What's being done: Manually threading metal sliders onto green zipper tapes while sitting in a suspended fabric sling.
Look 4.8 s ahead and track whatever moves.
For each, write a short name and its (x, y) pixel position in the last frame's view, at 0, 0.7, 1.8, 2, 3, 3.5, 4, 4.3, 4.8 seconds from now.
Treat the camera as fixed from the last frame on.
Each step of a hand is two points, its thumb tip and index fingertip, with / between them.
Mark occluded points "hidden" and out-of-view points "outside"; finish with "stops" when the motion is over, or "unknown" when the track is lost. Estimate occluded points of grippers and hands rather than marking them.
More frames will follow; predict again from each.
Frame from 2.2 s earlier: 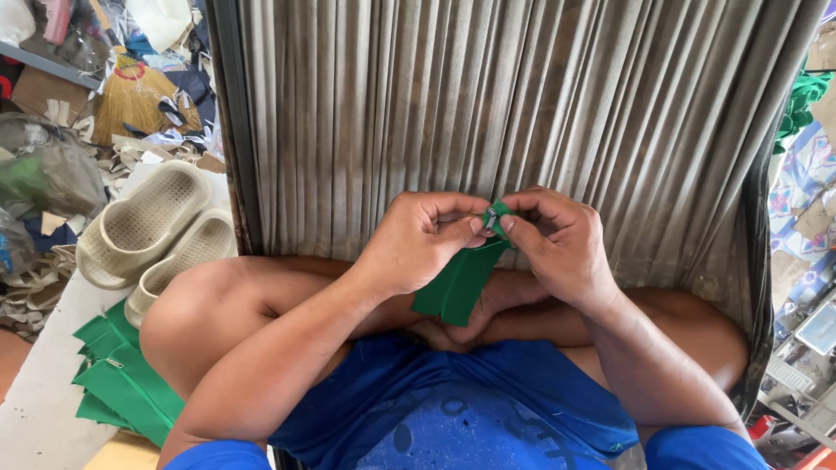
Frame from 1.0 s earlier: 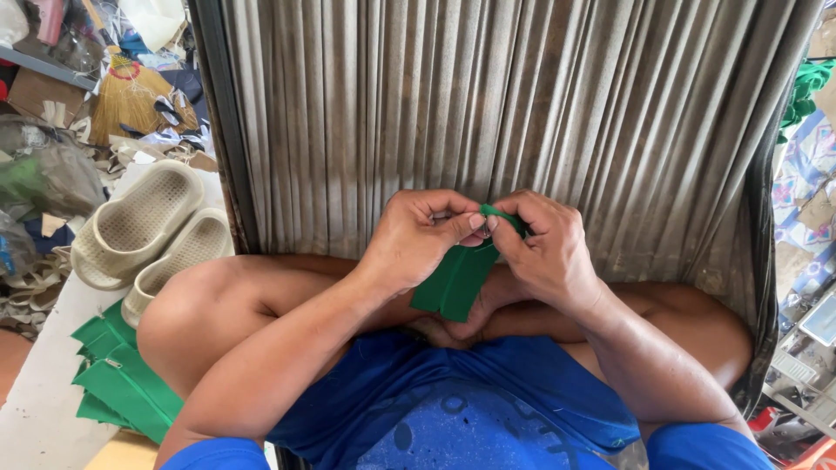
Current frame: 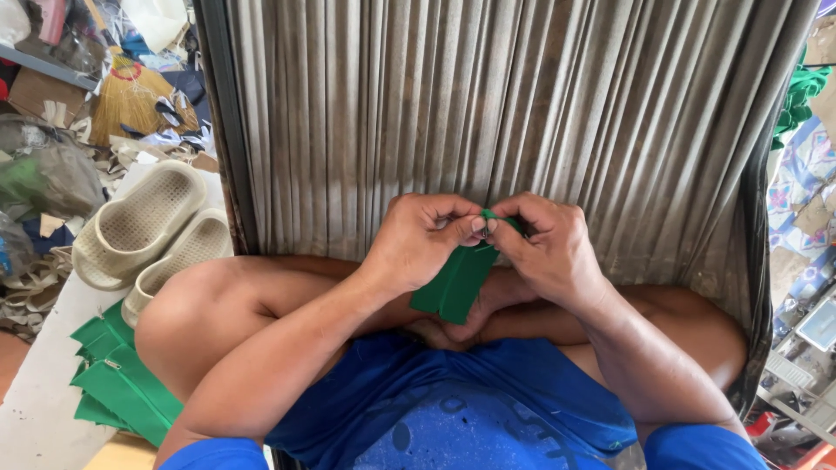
right hand: (490, 219)/(490, 220) (502, 227)/(505, 226) (487, 234)/(504, 205) (490, 226)/(493, 214) (502, 235)/(506, 201) (500, 237)/(504, 198) (500, 224)/(509, 200) (503, 227)/(516, 186) (504, 215)/(512, 200)

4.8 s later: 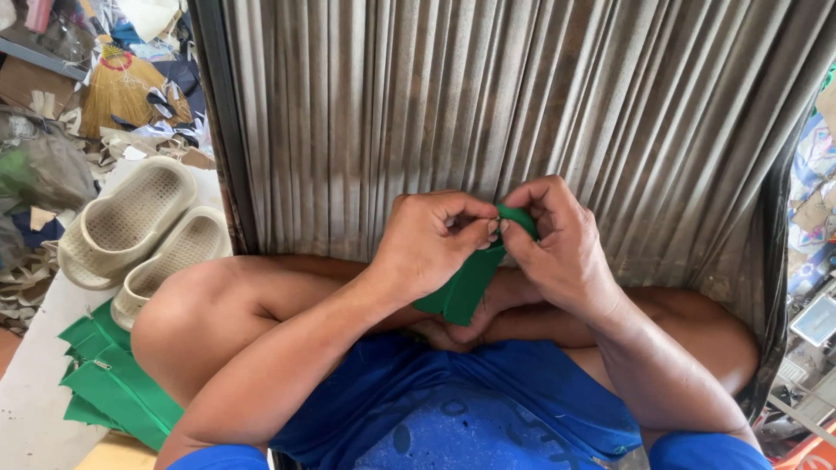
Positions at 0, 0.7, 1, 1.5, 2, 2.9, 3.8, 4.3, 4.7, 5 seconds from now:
metal zipper slider: (496, 227) (487, 218) (486, 219) (489, 224) (476, 235) (482, 248) (482, 231) stops
left hand: (485, 227)/(498, 210) (486, 219)/(481, 179) (484, 222)/(482, 166) (484, 232)/(488, 212) (466, 231)/(468, 249) (471, 242)/(459, 253) (471, 235)/(456, 256) (473, 227)/(471, 243) (480, 227)/(466, 244) (476, 231)/(463, 247)
right hand: (508, 220)/(517, 205) (495, 219)/(503, 210) (485, 232)/(498, 220) (491, 232)/(499, 232) (484, 234)/(495, 240) (484, 240)/(496, 248) (487, 236)/(498, 241) stops

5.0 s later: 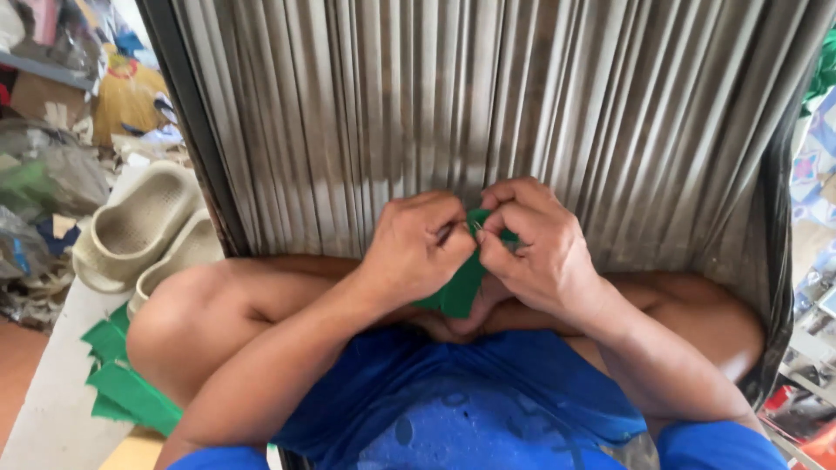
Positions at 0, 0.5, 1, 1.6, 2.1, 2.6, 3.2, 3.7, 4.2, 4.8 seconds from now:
green zipper tape: (465, 272) (459, 269) (473, 279) (473, 279) (458, 251) (472, 261) (463, 250) stops
metal zipper slider: (474, 227) (478, 230) hidden hidden (464, 193) (471, 219) (466, 214) (452, 230) stops
left hand: (465, 226)/(453, 243) (461, 233)/(453, 256) (468, 239)/(457, 254) (466, 233)/(451, 250) (449, 204)/(447, 227) (461, 220)/(452, 239) (458, 222)/(450, 238) (448, 234)/(417, 257) (442, 226)/(422, 248) (447, 229)/(424, 252)
right hand: (481, 229)/(494, 240) (491, 238)/(495, 234) (477, 236)/(480, 243) (479, 223)/(479, 237) (506, 223)/(515, 208) (481, 221)/(483, 212) (474, 221)/(473, 230) (460, 227)/(464, 232) (462, 223)/(465, 229) (463, 226)/(474, 237)

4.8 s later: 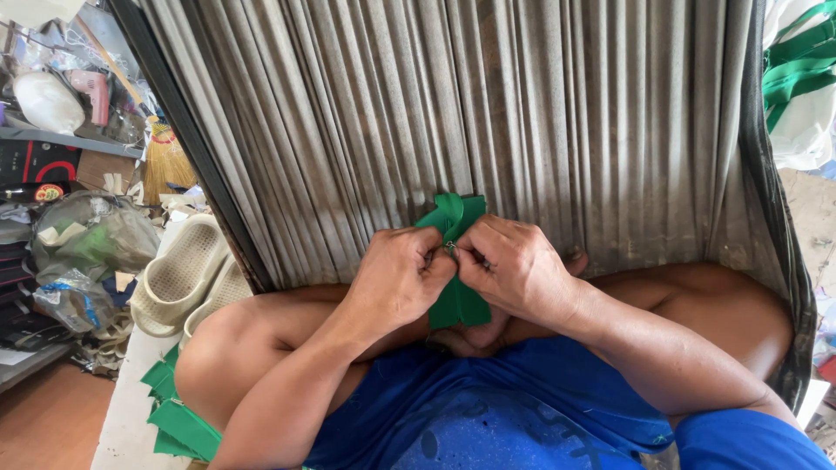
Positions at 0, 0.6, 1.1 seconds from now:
green zipper tape: (456, 268) (460, 261) (443, 238)
metal zipper slider: (449, 247) (479, 199) (464, 244)
left hand: (442, 249)/(422, 272) (442, 256)/(436, 283) (466, 273)/(455, 229)
right hand: (456, 245)/(468, 254) (485, 210)/(497, 222) (471, 248)/(474, 255)

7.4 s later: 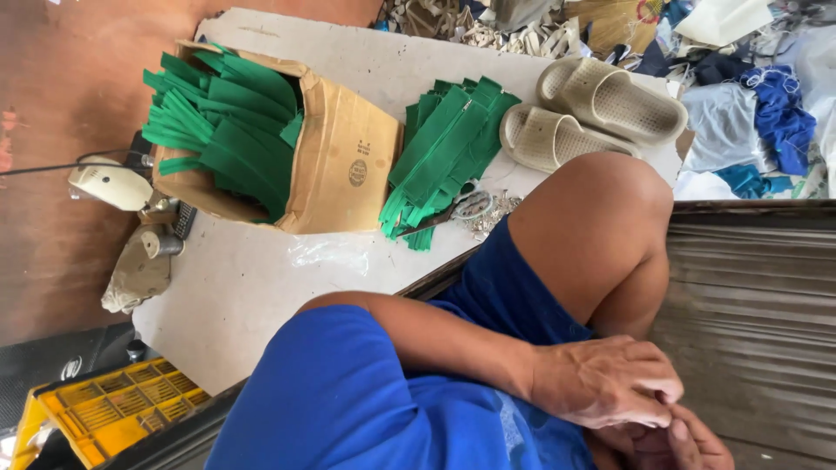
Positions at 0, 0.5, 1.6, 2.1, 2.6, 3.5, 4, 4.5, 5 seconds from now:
green zipper tape: hidden hidden (247, 89) outside (712, 454) outside (730, 469) (745, 462) outside
metal zipper slider: hidden (631, 398) (665, 434) hidden hidden hidden hidden outside outside
left hand: (652, 440)/(660, 422) (563, 310)/(581, 295) (234, 45)/(204, 33) outside (729, 469)/(722, 469) outside outside outside outside
right hand: (675, 423)/(653, 397) (634, 410)/(631, 392) (666, 418)/(657, 434) outside outside outside outside outside outside

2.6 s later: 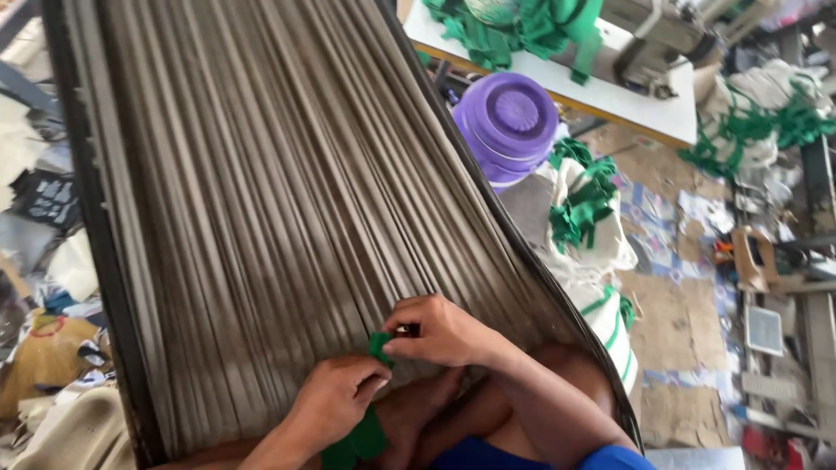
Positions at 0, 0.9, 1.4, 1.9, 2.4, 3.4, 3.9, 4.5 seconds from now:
green zipper tape: (366, 411) (380, 404) (364, 413) (357, 403) (367, 393) (370, 384) (361, 387) (363, 385)
metal zipper slider: hidden hidden hidden (375, 316) (374, 311) (391, 311) (380, 319) (382, 315)
left hand: (387, 379)/(391, 380) (387, 338)/(392, 329) (380, 323)/(384, 321) (370, 315)/(371, 313) (365, 309)/(366, 308) (374, 327)/(372, 318) (366, 329)/(354, 304) (372, 327)/(359, 305)
right hand: (386, 348)/(387, 340) (397, 335)/(391, 331) (388, 317)/(384, 315) (376, 314)/(375, 315) (377, 309)/(375, 309) (397, 312)/(396, 302) (384, 320)/(384, 310) (387, 318)/(389, 308)

